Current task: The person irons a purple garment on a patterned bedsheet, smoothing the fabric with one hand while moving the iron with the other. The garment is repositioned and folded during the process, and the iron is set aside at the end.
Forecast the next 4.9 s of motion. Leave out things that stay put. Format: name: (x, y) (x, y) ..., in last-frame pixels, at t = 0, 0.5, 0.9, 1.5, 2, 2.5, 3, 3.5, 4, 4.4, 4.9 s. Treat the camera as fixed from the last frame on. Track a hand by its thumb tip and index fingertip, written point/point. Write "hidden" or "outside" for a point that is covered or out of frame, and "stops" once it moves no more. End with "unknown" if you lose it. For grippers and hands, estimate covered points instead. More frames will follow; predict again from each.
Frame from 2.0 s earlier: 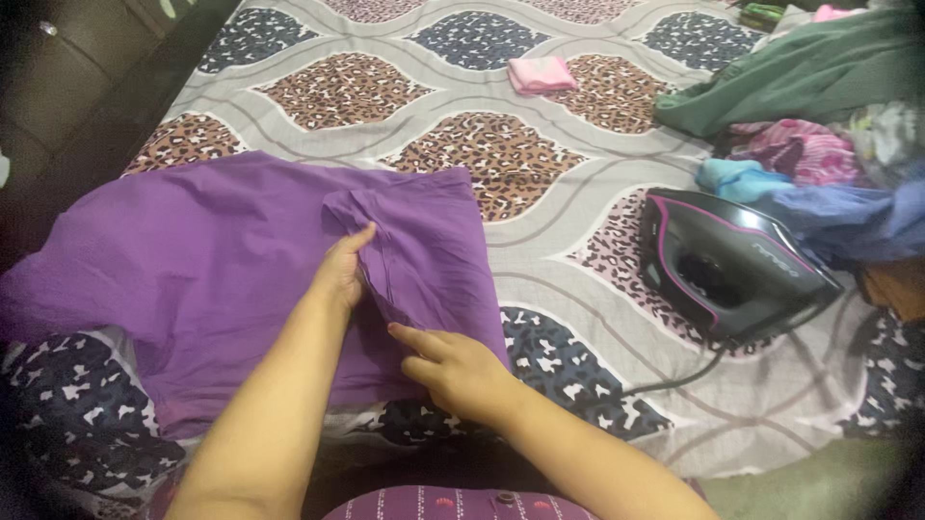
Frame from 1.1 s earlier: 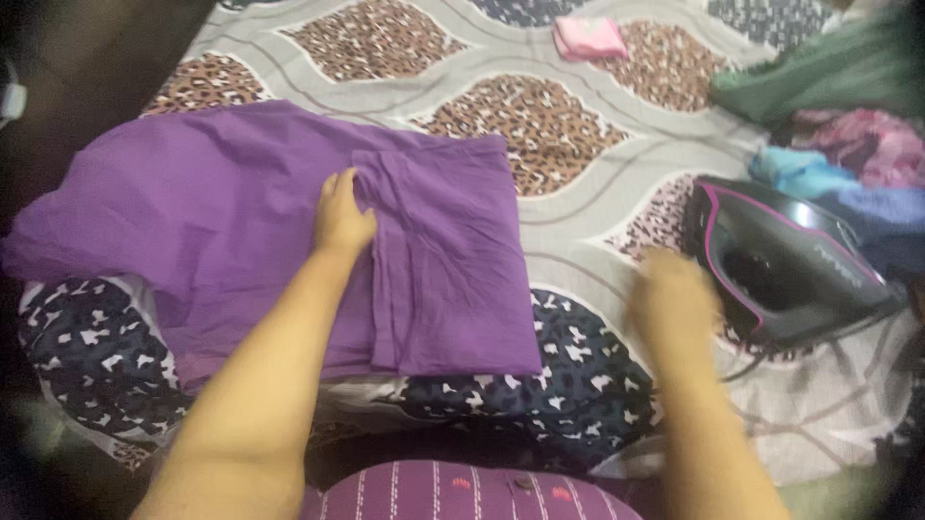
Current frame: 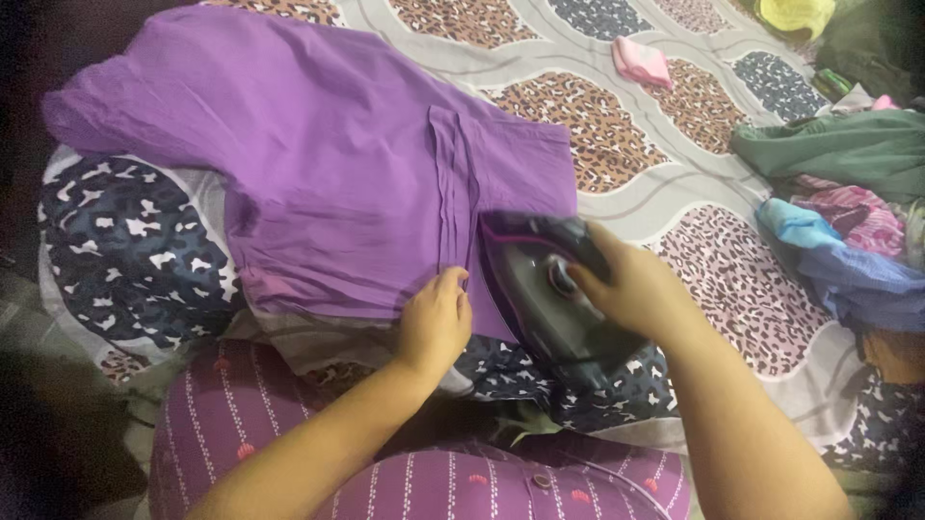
purple trousers: (347, 173) (360, 184) (360, 184) (360, 184) (360, 184) (374, 189) (381, 191) (361, 193) (358, 194) stops
black and pink iron: (564, 296) (512, 210) (548, 342) (554, 319) (623, 299) (579, 278) (580, 278) (567, 310) (562, 310) (568, 312) (571, 313)
left hand: (462, 291)/(462, 272) (444, 286)/(441, 255) (401, 229)/(406, 192) (366, 208)/(372, 172) (460, 242)/(448, 214) (476, 253)/(454, 224) (462, 250)/(459, 253) (458, 261)/(452, 253) (451, 269)/(437, 242) (450, 273)/(442, 246) (459, 292)/(439, 260)
right hand: (573, 274)/(581, 229) (509, 177)/(514, 159) (554, 325)/(571, 278) (559, 295)/(574, 278) (641, 288)/(645, 253) (581, 255)/(593, 234) (581, 252)/(593, 238) (569, 285)/(572, 260) (571, 290)/(571, 268) (579, 291)/(588, 266) (585, 293)/(584, 271)

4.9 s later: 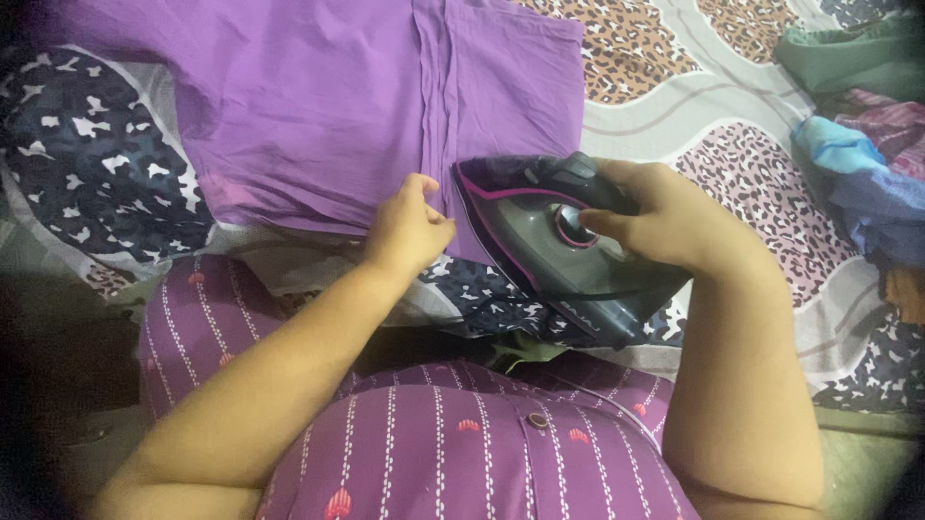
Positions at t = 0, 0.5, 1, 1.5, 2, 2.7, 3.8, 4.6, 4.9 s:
purple trousers: (318, 94) (321, 87) (317, 69) (317, 69) (317, 69) (334, 92) (324, 87) (326, 92) (319, 88)
black and pink iron: (567, 243) (571, 234) (519, 219) (523, 227) (543, 230) (570, 235) (551, 200) (571, 227) (561, 211)
left hand: (450, 222)/(430, 187) (429, 226)/(400, 168) (341, 101)/(302, 45) (402, 163)/(401, 146) (441, 218)/(456, 207) (451, 69)/(453, 56) (458, 91)/(446, 98) (460, 94)/(453, 73) (462, 130)/(452, 94)
right hand: (584, 222)/(586, 198) (601, 228)/(565, 182) (542, 213)/(511, 175) (541, 216)/(533, 165) (552, 194)/(587, 178) (578, 203)/(620, 193) (556, 166)/(593, 155) (578, 193)/(613, 183) (564, 174)/(600, 157)

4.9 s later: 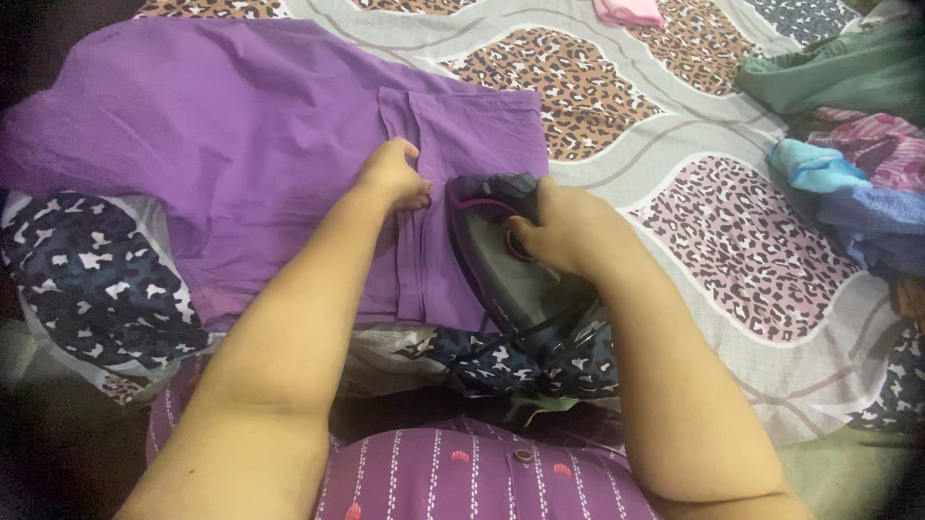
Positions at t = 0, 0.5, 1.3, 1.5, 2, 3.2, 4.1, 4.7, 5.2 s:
purple trousers: (289, 173) (297, 168) (294, 167) (294, 167) (291, 172) (296, 177) (252, 191) (252, 191) (281, 208)
black and pink iron: (517, 260) (516, 280) (471, 255) (484, 282) (472, 290) (472, 267) (459, 200) (616, 399) (856, 317)
left hand: (430, 187)/(418, 155) (414, 191)/(405, 169) (379, 152)/(377, 136) (392, 142)/(400, 121) (438, 133)/(422, 142) (422, 127)/(409, 124) (343, 122)/(330, 104) (403, 181)/(388, 166) (435, 283)/(394, 232)
right hand: (513, 226)/(548, 204) (505, 252)/(535, 231) (460, 212)/(494, 199) (472, 238)/(507, 221) (467, 256)/(508, 241) (472, 228)/(508, 219) (451, 143)/(469, 140) (626, 383)/(633, 346) (772, 308)/(799, 283)

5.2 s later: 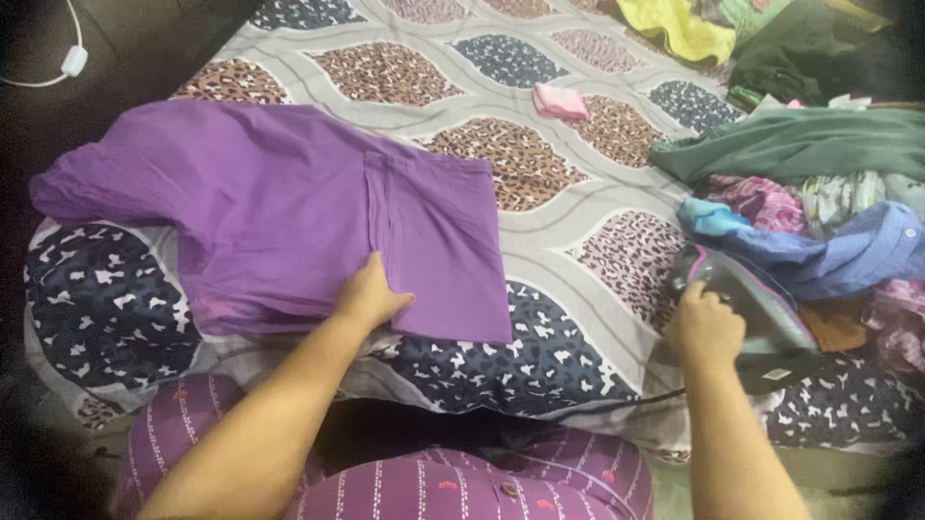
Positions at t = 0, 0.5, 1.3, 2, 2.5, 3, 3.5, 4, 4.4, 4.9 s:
purple trousers: (289, 224) (327, 217) (403, 228) (434, 219) (435, 204) (550, 215) (482, 207) (446, 214) (387, 215) (361, 149)
black and pink iron: (744, 311) (728, 306) (777, 302) (767, 296) (780, 282) (802, 313) (805, 343) (734, 289) (549, 250) (382, 238)
left hand: (410, 295)/(376, 255) (567, 231)/(554, 180) (567, 271)/(561, 275) (600, 244)/(577, 223) (608, 217)/(597, 204) (618, 356)/(629, 318) (642, 352)/(651, 346) (401, 318)/(416, 276) (330, 321)/(340, 307) (355, 341)/(361, 331)
right hand: (685, 310)/(701, 289) (667, 309)/(693, 294) (763, 303)/(770, 298) (764, 310)/(786, 300) (778, 305)/(794, 293) (802, 335)/(815, 327) (820, 357)/(807, 379) (728, 319)/(759, 310) (588, 264)/(590, 214) (403, 219)/(405, 197)

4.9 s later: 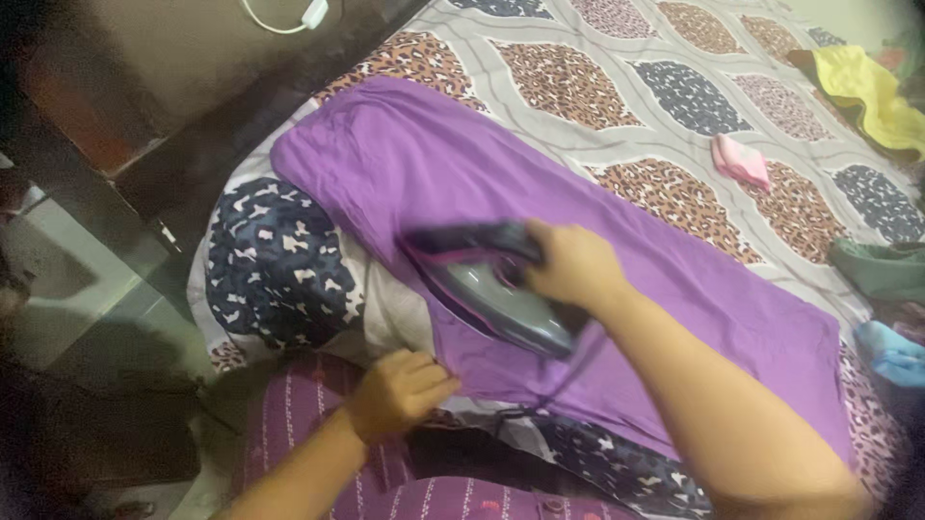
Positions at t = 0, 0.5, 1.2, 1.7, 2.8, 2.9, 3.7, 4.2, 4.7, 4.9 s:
purple trousers: (535, 217) (477, 253) (477, 253) (477, 253) (477, 253) (477, 253) (477, 253) (477, 253) (463, 243) (461, 237)
black and pink iron: (494, 285) (404, 235) (507, 354) (601, 338) (481, 249) (515, 286) (374, 159) (589, 370) (637, 282) (620, 317)
left hand: (444, 392)/(453, 383) (384, 339)/(395, 347) (283, 167)/(291, 147) (385, 191)/(392, 177) (283, 182)/(275, 182) (284, 181)/(277, 181) (246, 191)/(255, 173) (399, 180)/(409, 177) (415, 384)/(432, 373) (407, 385)/(422, 375)
right hand: (524, 271)/(530, 246) (417, 214)/(427, 208) (543, 348)/(545, 313) (638, 332)/(626, 293) (521, 237)/(510, 216) (557, 273)/(541, 244) (394, 152)/(403, 129) (657, 371)/(619, 325) (687, 279)/(682, 255) (673, 311)/(652, 267)

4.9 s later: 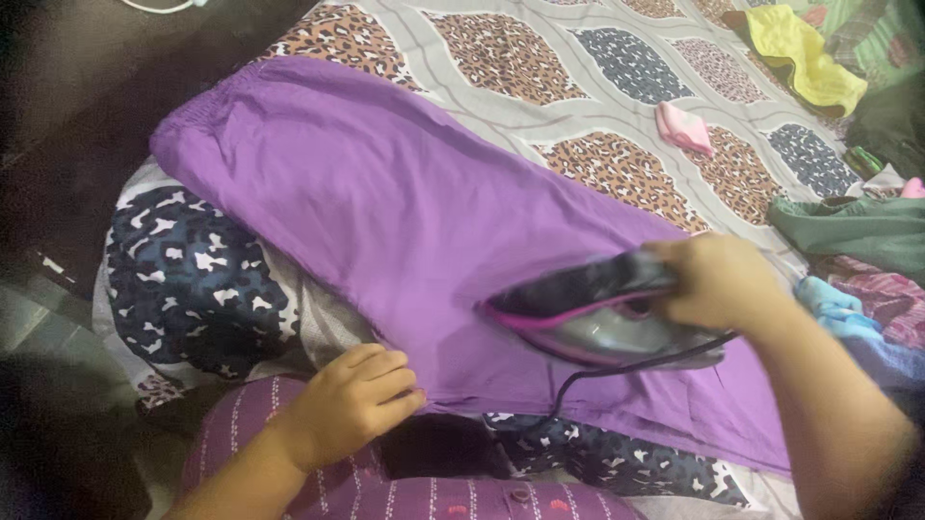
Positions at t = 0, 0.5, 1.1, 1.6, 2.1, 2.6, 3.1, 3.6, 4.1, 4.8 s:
purple trousers: (462, 260) (454, 266) (431, 244) stops
black and pink iron: (607, 313) (497, 185) (499, 235) (613, 294) (573, 209) (689, 407) (624, 219) (745, 392) (693, 286) (801, 425)
left hand: (400, 411)/(415, 397) (391, 421)/(404, 421) (426, 140)/(441, 137) (489, 237)/(484, 205) (483, 241)/(483, 215) (548, 258)/(539, 226) (565, 277)/(555, 242) (579, 271)/(566, 235) (649, 348)/(640, 305) (658, 353)/(650, 304)
right hand: (659, 306)/(637, 262) (522, 169)/(532, 151) (537, 234)/(532, 218) (648, 285)/(657, 268) (596, 200)/(598, 187) (744, 412)/(736, 371) (641, 206)/(669, 197) (771, 384)/(803, 381) (712, 273)/(745, 272) (818, 412)/(858, 413)

